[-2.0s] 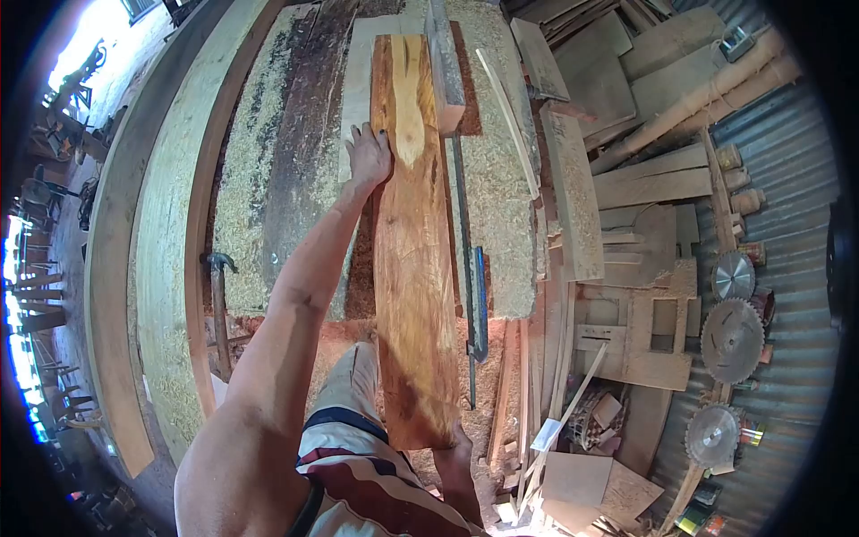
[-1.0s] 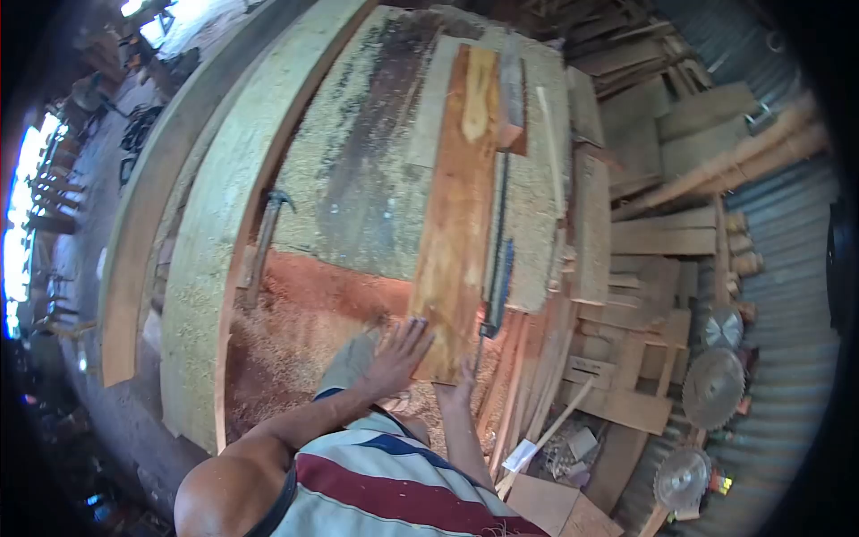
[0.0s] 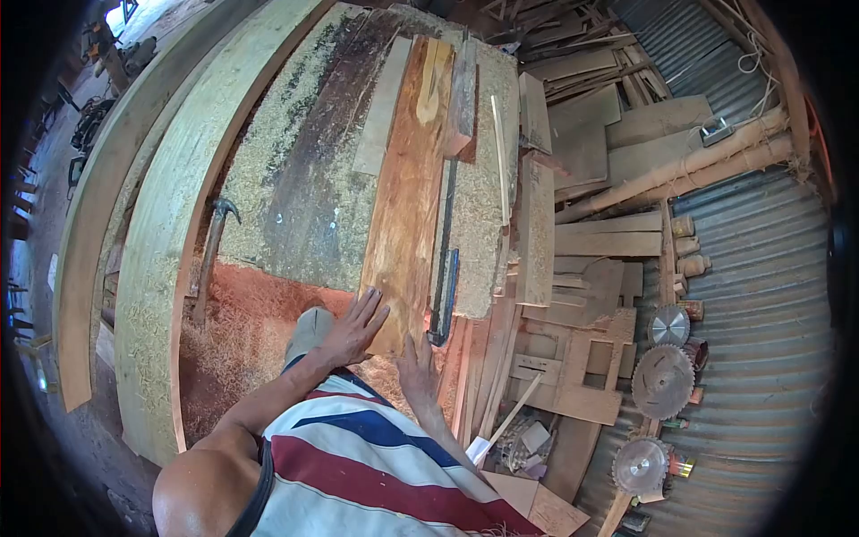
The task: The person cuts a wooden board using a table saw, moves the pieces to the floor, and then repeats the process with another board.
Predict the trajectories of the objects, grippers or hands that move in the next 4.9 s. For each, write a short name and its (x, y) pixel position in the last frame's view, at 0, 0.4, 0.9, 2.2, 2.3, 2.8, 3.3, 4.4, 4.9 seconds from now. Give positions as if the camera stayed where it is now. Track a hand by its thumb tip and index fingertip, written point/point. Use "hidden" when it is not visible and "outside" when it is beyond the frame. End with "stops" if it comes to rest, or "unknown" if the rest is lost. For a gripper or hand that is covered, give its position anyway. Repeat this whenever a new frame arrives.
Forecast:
orange-brown board with pale grain streak: (407, 192) (412, 178) (414, 157) (427, 116) (428, 110) (428, 96) (429, 76) (428, 58) (416, 38)
left hand: (372, 353)/(387, 308) (377, 335)/(390, 283) (383, 305)/(393, 251) (392, 233)/(406, 180) (393, 227)/(408, 176) (393, 200)/(411, 150) (390, 164)/(397, 126) (399, 115)/(406, 83) (388, 75)/(394, 58)
right hand: (398, 361)/(411, 336) (402, 337)/(412, 312) (405, 305)/(415, 280) (416, 234)/(426, 208) (417, 230)/(426, 205) (416, 204)/(429, 177) (420, 174)/(431, 154) (439, 243)/(463, 239) (436, 243)/(461, 241)

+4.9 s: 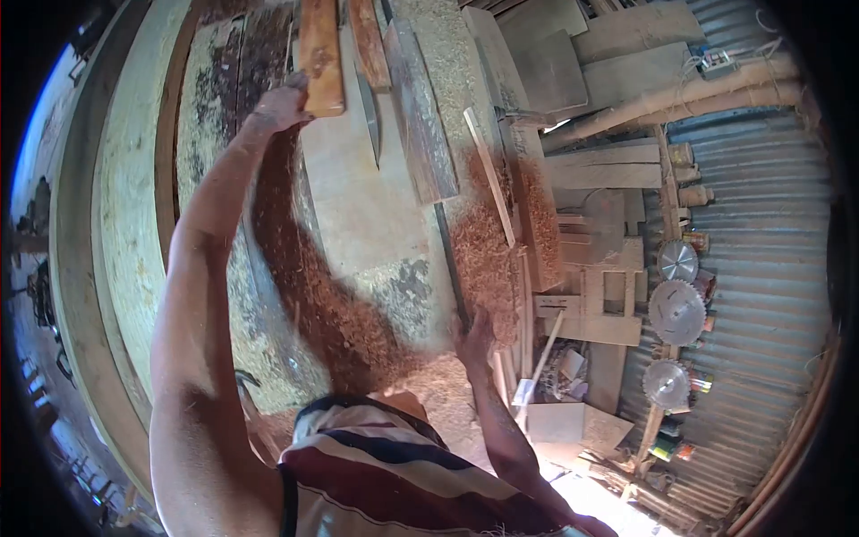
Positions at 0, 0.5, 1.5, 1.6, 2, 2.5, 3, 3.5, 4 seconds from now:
orange-brown board with pale grain streak: (321, 47) (304, 19) (422, 424) (432, 434) (443, 414) (450, 397) (451, 385) (447, 367) (437, 340)
left hand: (308, 121)/(303, 87) (299, 122)/(260, 101) (408, 397)/(391, 380) (431, 423)/(416, 407) (454, 418)/(422, 407) (461, 388)/(424, 371) (459, 372)/(424, 354) (453, 349)/(417, 331) (443, 318)/(403, 300)
right hand: (455, 319)/(477, 303) (451, 325)/(476, 308) (473, 477)/(465, 470) (477, 487)/(471, 480) (476, 485)/(470, 480) (472, 469)/(466, 466) (474, 460)/(468, 460) (471, 447)/(467, 450) (464, 429)/(462, 434)

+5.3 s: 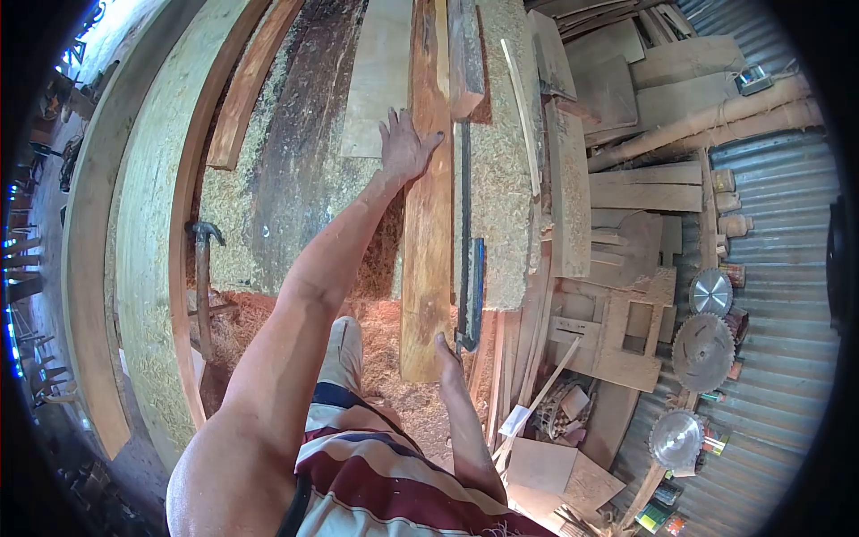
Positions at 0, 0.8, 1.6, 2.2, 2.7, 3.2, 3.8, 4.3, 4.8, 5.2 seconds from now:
orange-brown board with pale grain streak: (429, 181) (430, 161) (425, 142) (425, 116) (427, 95) (427, 78) (426, 39) (427, 32) (427, 32) (427, 24)
left hand: (441, 136)/(404, 113) (414, 356)/(414, 286) (408, 315)/(413, 244) (408, 266)/(414, 191) (404, 229)/(415, 159) (403, 200)/(415, 133) (416, 147)/(408, 125) (406, 110)/(404, 107) (407, 90)/(406, 87) (404, 79)/(408, 77)
right hand: (439, 335)/(430, 338) (440, 294)/(437, 293) (430, 313)/(440, 282) (436, 263)/(440, 229) (444, 232)/(441, 198) (436, 204)/(441, 172) (435, 151)/(440, 123) (430, 125)/(439, 96) (438, 135)/(448, 117) (448, 296)/(488, 279)

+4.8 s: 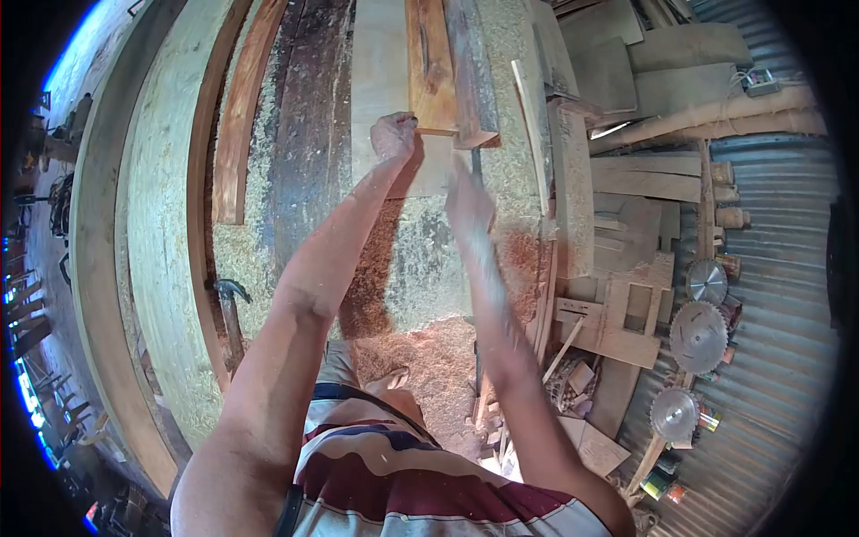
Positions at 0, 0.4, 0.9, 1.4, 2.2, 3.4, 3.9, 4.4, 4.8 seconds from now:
orange-brown board with pale grain streak: (429, 54) (428, 41) outside stops
narrow reddish wood strip: (242, 105) (242, 105) (242, 105) (242, 105) (317, 210) (396, 510) (366, 521) (350, 504) (345, 493)
left hand: (414, 122)/(411, 117) (408, 107)/(411, 102) (343, 200)/(340, 183) (225, 269)/(211, 249) (368, 347)/(363, 328) outside (416, 527)/(423, 526) (393, 507)/(400, 510) (404, 509)/(413, 509)
right hand: (453, 179)/(461, 157) (470, 327)/(505, 311) (472, 330)/(507, 312) (470, 330)/(508, 312) (445, 362)/(482, 340) (373, 503)/(380, 495) (408, 481)/(403, 479) (454, 428)/(457, 421) (299, 362)/(320, 337)

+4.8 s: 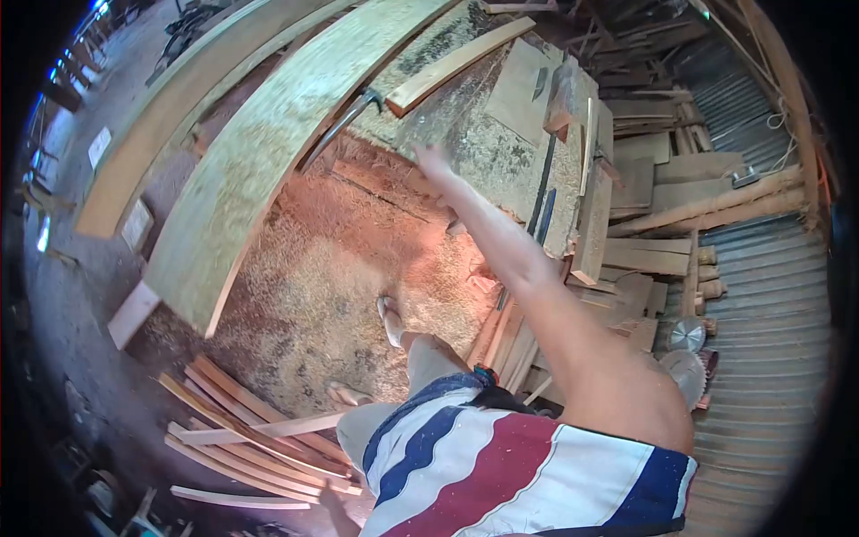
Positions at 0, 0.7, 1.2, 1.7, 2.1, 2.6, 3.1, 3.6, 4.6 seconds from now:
orange-brown board with pale grain streak: (456, 63) (478, 88) (372, 305) (320, 457) (256, 468) (150, 384) stops
narrow pale wood strip: (262, 430) (262, 430) (262, 430) (262, 430) (262, 430) (271, 427) (264, 450) (130, 531) hidden
left hand: (323, 468)/(331, 479) (323, 403)/(324, 410) (353, 386)/(329, 378) (376, 518)/(381, 530) (292, 483)/(305, 488) (321, 420)/(320, 435) (344, 470)/(344, 479) outside/(144, 521) unknown
right hand: (409, 145)/(424, 153) (424, 136)/(441, 136) (382, 359)/(372, 363) (302, 432)/(310, 426) (262, 456)/(267, 453) (335, 407)/(342, 404) (317, 360)/(322, 356) (255, 458)/(252, 450) (77, 322)/(82, 313)

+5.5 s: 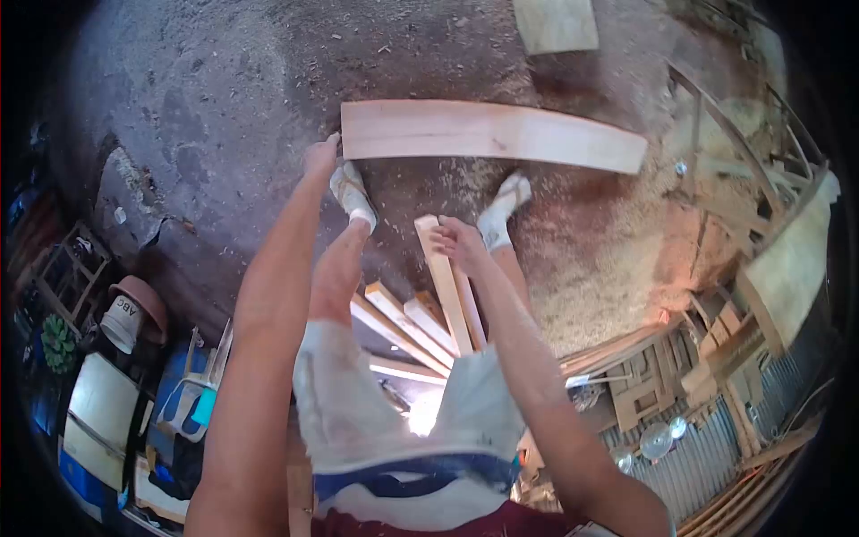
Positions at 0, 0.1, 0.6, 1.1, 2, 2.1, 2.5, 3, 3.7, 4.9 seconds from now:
wide smooth tan board: (494, 132) (494, 132) (480, 134) (620, 272) (689, 434) (690, 432) (650, 464) (707, 459) (705, 383) (708, 387)
left hand: (336, 131)/(333, 144) (343, 116)/(338, 130) (342, 107)/(345, 119) (500, 350)/(486, 320) (680, 412)/(698, 398) (678, 414)/(696, 399) (648, 446)/(661, 440) (680, 496)/(687, 484) (728, 378)/(722, 368) (716, 386)/(725, 375)
right hand: (446, 211)/(438, 216) (429, 186)/(423, 191) (434, 146)/(424, 148) (586, 287)/(558, 261) (677, 422)/(679, 407) (671, 423)/(673, 408) (630, 459)/(636, 447) (623, 445)/(618, 438) (643, 423)/(633, 420) (656, 418)/(653, 411)

